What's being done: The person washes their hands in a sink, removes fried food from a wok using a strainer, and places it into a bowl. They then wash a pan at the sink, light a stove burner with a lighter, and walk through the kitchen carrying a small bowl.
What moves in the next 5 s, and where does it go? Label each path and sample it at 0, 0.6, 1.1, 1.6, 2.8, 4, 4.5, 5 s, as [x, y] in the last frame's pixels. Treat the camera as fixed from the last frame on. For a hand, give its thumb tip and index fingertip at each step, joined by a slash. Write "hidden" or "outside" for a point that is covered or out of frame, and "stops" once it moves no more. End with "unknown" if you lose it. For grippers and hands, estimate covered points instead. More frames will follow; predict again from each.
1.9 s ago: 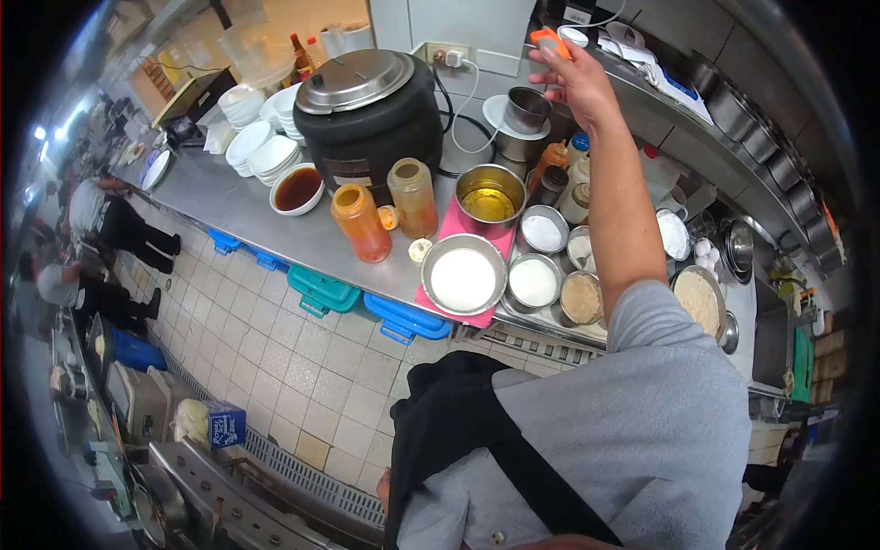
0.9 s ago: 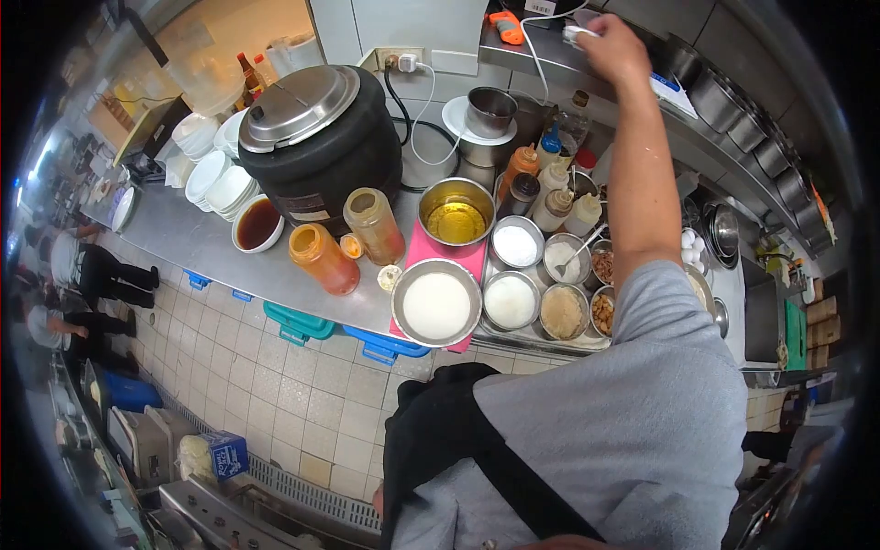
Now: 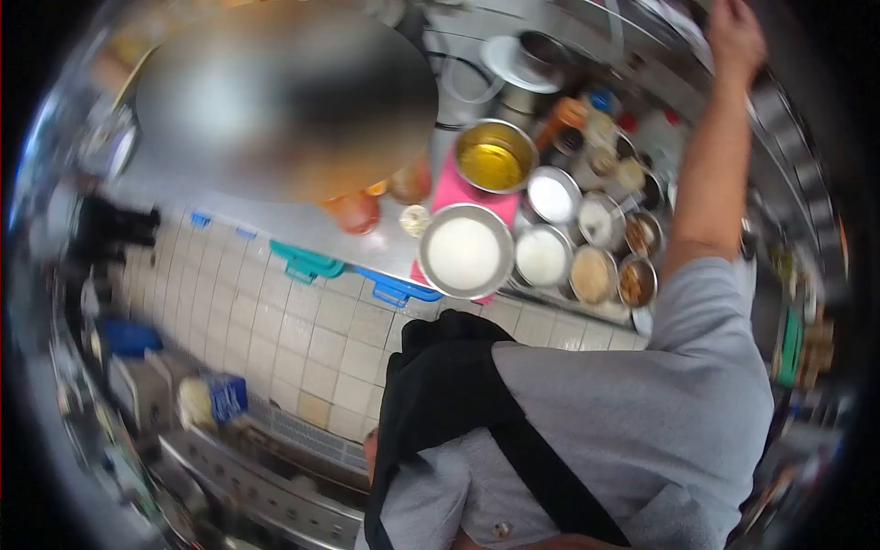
small steel bowl: [750, 228] [750, 228] [750, 228] [750, 228] [778, 236] [289, 358] [238, 310] [205, 273]
left hand: [383, 427]/[375, 422] [351, 379]/[350, 378] [496, 396]/[482, 385] [507, 396]/[511, 387] [559, 468]/[549, 467] [443, 471]/[444, 468] [277, 463]/[280, 462] [235, 407]/[242, 409]
right hand: outside [560, 424]/[560, 414] [630, 444]/[632, 438] [717, 362]/[717, 356] [788, 248]/[788, 242] [290, 355]/[294, 350] [381, 308]/[390, 303] [200, 275]/[206, 268]

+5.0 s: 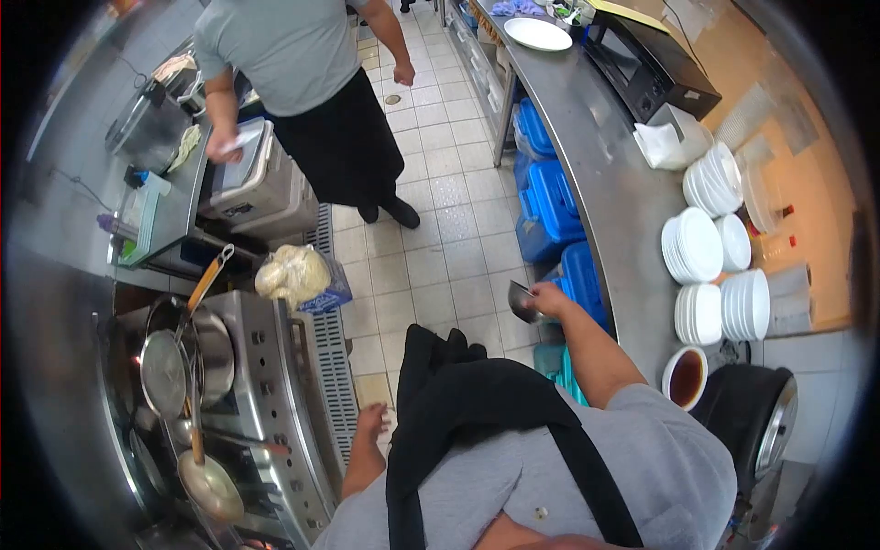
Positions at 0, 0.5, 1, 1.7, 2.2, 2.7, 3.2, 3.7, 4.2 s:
small steel bowl: [523, 301] [498, 159] [468, 35] outside outside outside outside outside outside
left hand: [385, 404]/[384, 405] [400, 255]/[396, 259] [392, 164]/[390, 172] [342, 87]/[341, 95] [357, 42]/[356, 50] [342, 36]/[339, 36] outside [356, 2]/[355, 8] outside
right hand: [524, 305]/[531, 302] [506, 170]/[511, 174] [480, 43]/[484, 47] outside outside outside outside outside outside

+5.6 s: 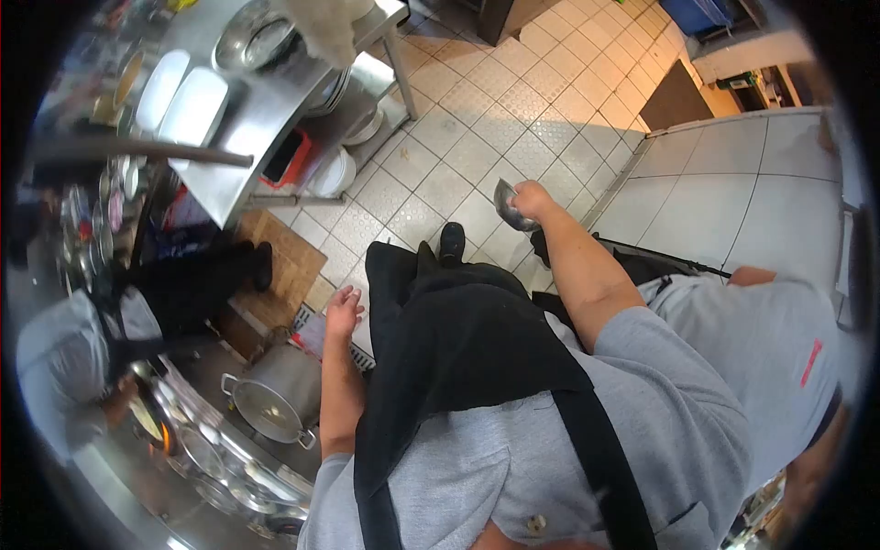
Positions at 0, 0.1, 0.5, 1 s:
small steel bowl: [513, 206] [515, 189] [547, 232] [607, 228]
left hand: [358, 292]/[352, 288] [354, 275]/[349, 272] [359, 159]/[354, 155] [438, 110]/[424, 110]
right hand: [508, 203]/[515, 198] [513, 185]/[519, 181] [550, 231]/[557, 234] [608, 219]/[608, 230]

